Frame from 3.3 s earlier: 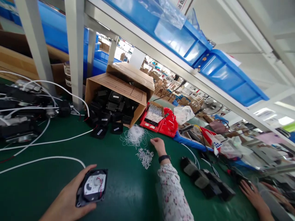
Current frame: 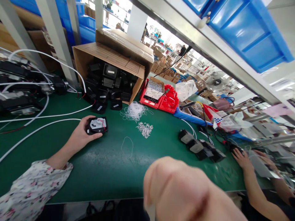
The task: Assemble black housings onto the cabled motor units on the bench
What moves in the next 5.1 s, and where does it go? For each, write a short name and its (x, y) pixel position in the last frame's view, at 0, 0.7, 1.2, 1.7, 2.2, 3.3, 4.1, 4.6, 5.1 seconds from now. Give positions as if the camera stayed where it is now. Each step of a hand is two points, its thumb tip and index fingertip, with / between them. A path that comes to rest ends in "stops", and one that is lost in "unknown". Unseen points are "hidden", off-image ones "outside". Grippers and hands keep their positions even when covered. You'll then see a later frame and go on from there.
motor unit with white cable: (96, 126) (107, 128) (110, 128) (109, 132) stops
thin white gasket loop: (127, 149) (126, 147) (122, 124) (112, 134) (111, 131) stops
left hand: (103, 131)/(96, 117) (109, 137)/(107, 118) (113, 141)/(110, 120) (112, 144)/(110, 122) (109, 141)/(107, 119) (108, 141)/(106, 123) (109, 143)/(108, 128) (108, 142)/(106, 121) (109, 142)/(105, 123)
right hand: (176, 160)/(171, 154) (133, 138)/(132, 139) (128, 124)/(127, 126) (114, 124)/(113, 125) (114, 121)/(113, 122) (107, 121)/(112, 122) (117, 123)/(116, 125) (115, 119)/(114, 122) (108, 121)/(108, 124)

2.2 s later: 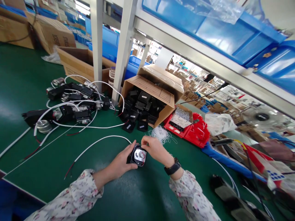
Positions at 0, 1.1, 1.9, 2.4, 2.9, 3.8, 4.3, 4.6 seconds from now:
left hand: (136, 167)/(137, 141) (136, 167)/(137, 146) (136, 169)/(137, 152) (135, 168)/(136, 143) (136, 167)/(136, 146) (136, 168)/(138, 149) (136, 167)/(137, 142) (137, 166)/(131, 135)
right hand: (144, 146)/(143, 147) (138, 143)/(141, 146) (146, 148)/(144, 150) (145, 144)/(144, 147) (138, 145)/(138, 147) (139, 145)/(140, 147) (142, 144)/(141, 145) (136, 147)/(133, 148)

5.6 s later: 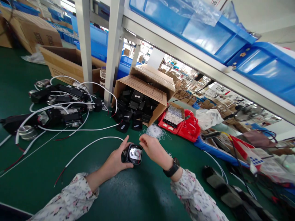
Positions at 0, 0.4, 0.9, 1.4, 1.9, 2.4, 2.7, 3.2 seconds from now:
thin white gasket loop: (136, 154) (136, 155) (136, 156) (135, 185) (136, 159) (135, 153) stops
left hand: (131, 166)/(128, 136) (131, 165)/(128, 136) (132, 164)/(131, 140) (135, 168)/(133, 143) (132, 168)/(134, 143) (133, 164)/(132, 138) (132, 165)/(131, 139) (132, 165)/(129, 147)
right hand: (142, 144)/(140, 143) (141, 145)/(138, 147) (142, 157)/(142, 160) (144, 170)/(145, 175) (140, 150)/(142, 154) (139, 144)/(139, 145) (134, 142)/(132, 143) (132, 143)/(132, 145)

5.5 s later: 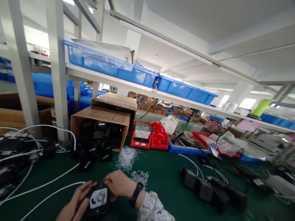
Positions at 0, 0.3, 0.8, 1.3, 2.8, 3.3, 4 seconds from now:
motor unit with white cable: (99, 200) (96, 208) (96, 204) (96, 201) (97, 201) (97, 198) (94, 198)
thin white gasket loop: (99, 200) (96, 208) (96, 205) (97, 201) (97, 202) (97, 199) (95, 198)
right hand: (107, 182)/(100, 187) (108, 192)/(99, 193) (103, 186)/(99, 194) (102, 200)/(104, 184) (102, 186)/(100, 188) (104, 183)/(105, 185) (103, 180)/(101, 184)

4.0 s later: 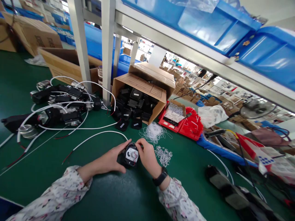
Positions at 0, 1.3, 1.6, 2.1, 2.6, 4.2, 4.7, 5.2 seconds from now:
left hand: (127, 168)/(133, 141) (128, 167)/(129, 145) (128, 168)/(129, 146) (127, 168)/(132, 144) (129, 166)/(132, 144) unknown
right hand: (138, 145)/(136, 147) (132, 142)/(130, 144) (131, 142)/(131, 146) (132, 143)/(136, 146) (142, 164)/(137, 163) (139, 146)/(138, 150) (142, 152)/(142, 146) (138, 162)/(143, 144)

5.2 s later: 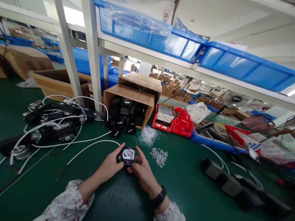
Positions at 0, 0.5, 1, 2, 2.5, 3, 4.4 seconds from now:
motor unit with white cable: (128, 155) (128, 154) (127, 155) (123, 160) (125, 160) (131, 162) (149, 165)
black housing cover: (130, 130) (130, 130) (153, 181) (127, 158) (129, 154) (129, 169) (149, 173)
left hand: (122, 162)/(125, 143) (126, 161)/(125, 142) (125, 165)/(125, 143) (125, 167)/(125, 143) (127, 144)/(126, 150) (125, 169)/(126, 153) (151, 149)/(148, 150)
right hand: (132, 164)/(137, 147) (135, 136)/(133, 132) (153, 155)/(152, 164) (120, 165)/(128, 143) (130, 157)/(130, 158) (131, 173)/(132, 160) (161, 158)/(162, 160)

